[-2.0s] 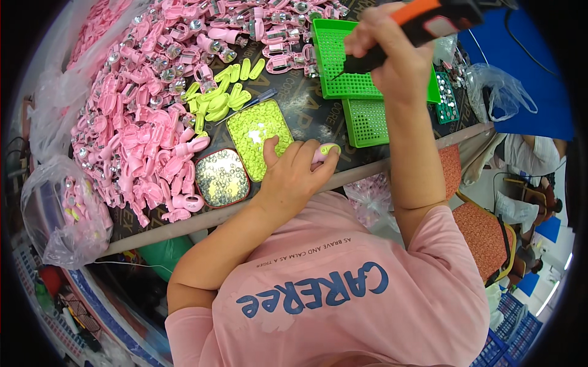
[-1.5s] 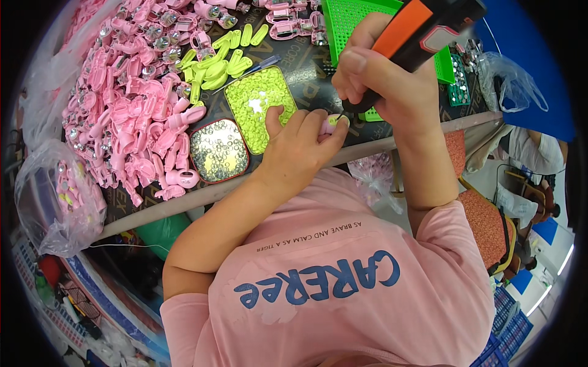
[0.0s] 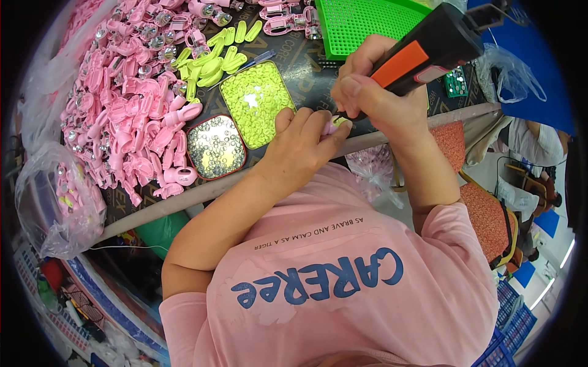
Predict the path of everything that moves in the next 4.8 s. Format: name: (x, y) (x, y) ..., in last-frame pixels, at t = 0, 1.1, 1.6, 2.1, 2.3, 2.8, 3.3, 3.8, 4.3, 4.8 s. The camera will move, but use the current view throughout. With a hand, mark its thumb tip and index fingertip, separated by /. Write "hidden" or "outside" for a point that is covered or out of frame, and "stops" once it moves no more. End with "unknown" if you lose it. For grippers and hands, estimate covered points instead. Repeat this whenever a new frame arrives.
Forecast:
black and orange electric screwdriver: (421, 61) (423, 66) (416, 71) (419, 46) stops
assembled pink nail clipper with light: (333, 126) (331, 126) (331, 126) (253, 92) (271, 96) (270, 104) (253, 119) (221, 159) (123, 163) hidden
left hand: (328, 145)/(345, 129) (329, 146)/(345, 131) (328, 146)/(345, 130) (241, 95)/(261, 75) (256, 98)/(273, 81) (257, 107)/(271, 90) (243, 130)/(248, 103) (229, 181)/(207, 141) (130, 177)/(111, 167) (51, 183)/(43, 184)
right hand: (342, 78)/(363, 79) (353, 80)/(371, 79) (346, 86)/(364, 80) (370, 93)/(377, 78) (315, 109)/(310, 76) (283, 110)/(277, 79) (262, 128)/(258, 98) (242, 164)/(232, 147) (281, 140)/(277, 136) (249, 137)/(240, 131)

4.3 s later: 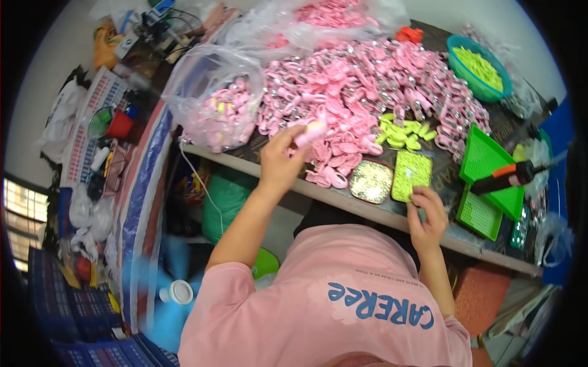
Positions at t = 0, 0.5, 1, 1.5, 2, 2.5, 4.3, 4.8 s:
pink nail clipper body with metal blade: (398, 114) (398, 114) (398, 114) (400, 110) (396, 118) (376, 131) (337, 116) (339, 126)
left hand: (305, 145)/(302, 126) (224, 83)/(217, 76) (358, 173)/(361, 159) (360, 163)/(365, 148) (377, 130)/(374, 117) (376, 132)/(378, 126) (331, 123)/(335, 111) (336, 139)/(337, 120)
right hand: (413, 203)/(415, 197) (401, 187)/(402, 179) (418, 127)/(416, 121) (397, 125)/(409, 118) (397, 134)/(404, 112) (406, 191)/(408, 182) (382, 144)/(380, 136) (378, 152)/(374, 130)

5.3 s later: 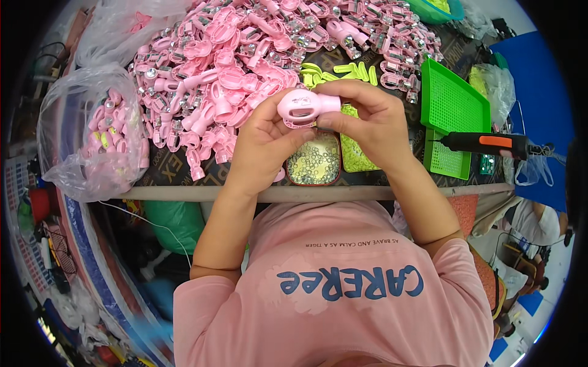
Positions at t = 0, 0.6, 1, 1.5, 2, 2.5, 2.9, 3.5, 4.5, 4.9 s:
pink nail clipper body with metal blade: (303, 117) (305, 119) (305, 116) (305, 118) (306, 117) (306, 117) (307, 115) (313, 110) (345, 117) (336, 125)
pink slotted plastic cover shell: (308, 104) (306, 115) (307, 109) (310, 107) (308, 110) (308, 113) (308, 108) (313, 102) (350, 109) (341, 116)
small lime green switch button: (272, 117) (294, 119) (311, 122) (314, 123) (311, 124) (313, 125) (312, 121) (320, 114) (352, 120) (343, 124)
left hand: (309, 131)/(300, 89) (304, 135)/(302, 94) (301, 125)/(299, 82) (306, 132)/(294, 78) (305, 130)/(300, 83) (305, 131)/(301, 87) (302, 123)/(302, 85) (297, 117)/(297, 78) (295, 130)/(295, 118) (293, 128)/(281, 116)
right hand: (321, 120)/(320, 90) (320, 133)/(316, 100) (326, 134)/(320, 97) (332, 120)/(328, 93) (329, 125)/(324, 98) (328, 128)/(325, 100) (322, 128)/(318, 101) (323, 127)/(324, 93) (354, 132)/(357, 101) (345, 140)/(348, 107)

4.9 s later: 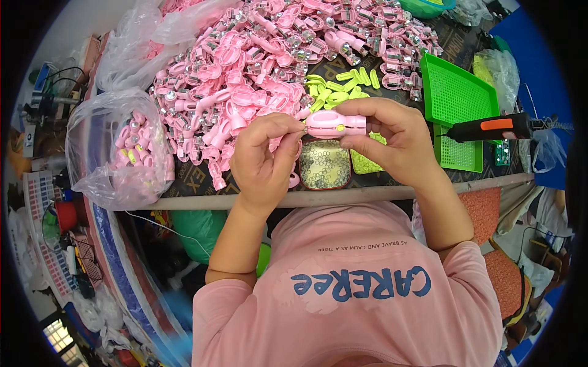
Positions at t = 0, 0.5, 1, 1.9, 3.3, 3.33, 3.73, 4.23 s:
pink nail clipper body with metal blade: (334, 129) (334, 130) (334, 125) (340, 125) (340, 152) (338, 150) (300, 113) (284, 112)
pink slotted plastic cover shell: (334, 120) (334, 120) (335, 116) (340, 119) (340, 152) (338, 150) (299, 115) (283, 114)
lime green oval plastic cover: hidden hidden hidden hidden (327, 86) (328, 85) (326, 102) hidden
left hand: (296, 136)/(281, 125) (293, 135)/(276, 134) (296, 133)/(278, 136) (337, 137)/(337, 115) (334, 154)/(340, 140) (331, 150)/(337, 135) (297, 117)/(288, 92) (282, 116)/(274, 97)
right hand: (344, 142)/(343, 111) (349, 145)/(340, 109) (345, 141)/(344, 107) (350, 131)/(351, 111) (326, 92)/(320, 81) (324, 91)/(321, 81) (331, 100)/(327, 93) (332, 107)/(324, 103)

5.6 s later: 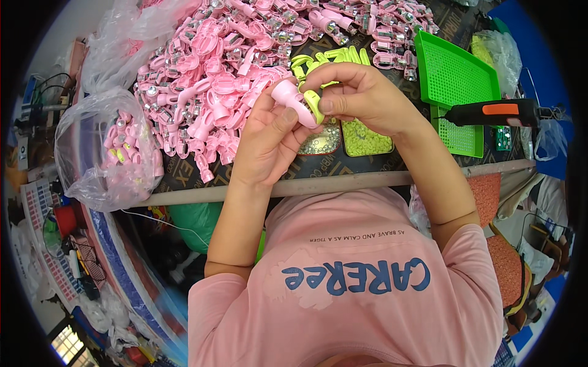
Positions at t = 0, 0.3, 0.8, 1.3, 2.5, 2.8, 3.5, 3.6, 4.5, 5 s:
black and orange electric screwdriver: (493, 113) (493, 113) (493, 113) (511, 124) (507, 147) (501, 145) (519, 146) (533, 126) (514, 78) (498, 122)
pink nail clipper body with metal blade: (295, 104) (311, 108) (387, 140) (414, 143) (413, 141) (412, 141) (416, 148) stops
pink slotted plastic cover shell: (293, 106) (310, 110) (387, 139) (415, 142) (413, 140) (412, 140) (416, 148) stops
lime green oval plastic cover: (314, 106) (323, 106) hidden hidden hidden hidden (420, 144) (420, 149) stops
left hand: (292, 108)/(293, 79) (314, 118)/(301, 81) (386, 149)/(393, 132) (411, 148)/(415, 136) (411, 146)/(410, 138) (411, 147)/(409, 139) (410, 153)/(415, 146) (408, 158)/(418, 153) (404, 166)/(422, 159) (406, 162)/(424, 156)
right hand: (319, 104)/(303, 88) (337, 128)/(326, 100) (461, 134)/(486, 126) (479, 108)/(487, 101) (482, 134)/(490, 132) (470, 133)/(480, 128) (488, 133)/(503, 127) (508, 98)/(515, 97) (500, 57)/(502, 64) (456, 118)/(467, 116)

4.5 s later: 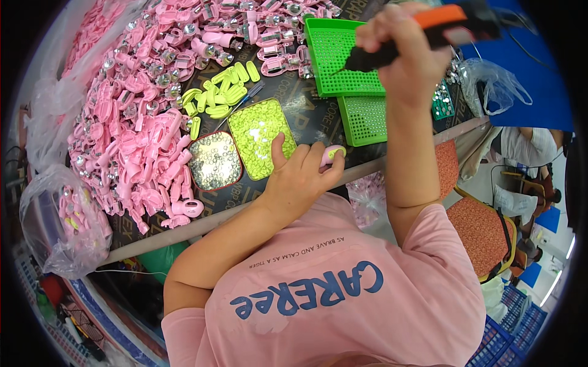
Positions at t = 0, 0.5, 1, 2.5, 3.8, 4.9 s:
black and orange electric screwdriver: (425, 32) (411, 98) (408, 99) (402, 84) stops
pink nail clipper body with metal blade: (332, 155) (331, 152) (330, 153) (243, 144) (169, 179) hidden
pink slotted plastic cover shell: (330, 155) (329, 152) (329, 153) (243, 144) (169, 179) hidden
left hand: (322, 170)/(339, 158) (324, 165)/(341, 154) (324, 166)/(340, 155) (233, 156)/(239, 138) (179, 200)/(164, 165) (157, 152)/(152, 143)
right hand: (396, 13)/(402, 21) (353, 108)/(366, 102) (350, 107)/(362, 104) (251, 155)/(243, 128) (194, 183)/(169, 159) (205, 64)/(200, 56)

